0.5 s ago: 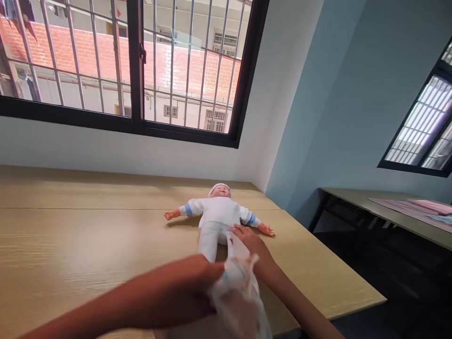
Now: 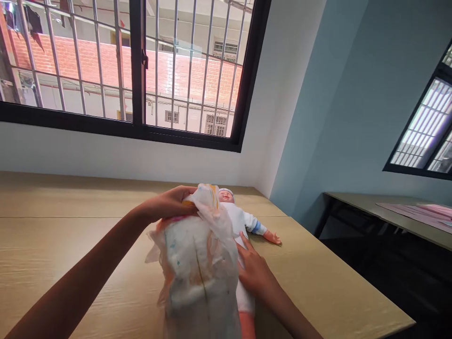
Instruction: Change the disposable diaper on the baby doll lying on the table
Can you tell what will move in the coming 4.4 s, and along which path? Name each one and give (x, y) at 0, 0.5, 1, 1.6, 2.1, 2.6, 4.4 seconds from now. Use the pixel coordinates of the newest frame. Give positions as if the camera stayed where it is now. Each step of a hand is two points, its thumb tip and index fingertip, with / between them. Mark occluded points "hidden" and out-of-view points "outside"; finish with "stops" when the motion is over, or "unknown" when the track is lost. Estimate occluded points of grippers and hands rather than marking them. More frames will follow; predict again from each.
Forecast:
white disposable diaper: (198, 268) (189, 263) (182, 272) (182, 276) (167, 294) (161, 288) outside

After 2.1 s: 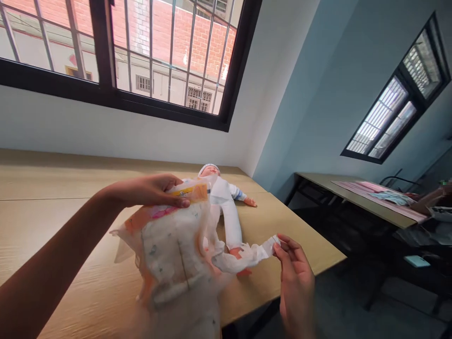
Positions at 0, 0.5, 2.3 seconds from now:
white disposable diaper: (177, 262) (169, 258) (190, 298)
left hand: (190, 207)/(188, 211) (176, 192)/(175, 199) (199, 271)/(216, 244)
right hand: (276, 244)/(278, 238) (266, 259)/(263, 252) (218, 276)/(204, 260)

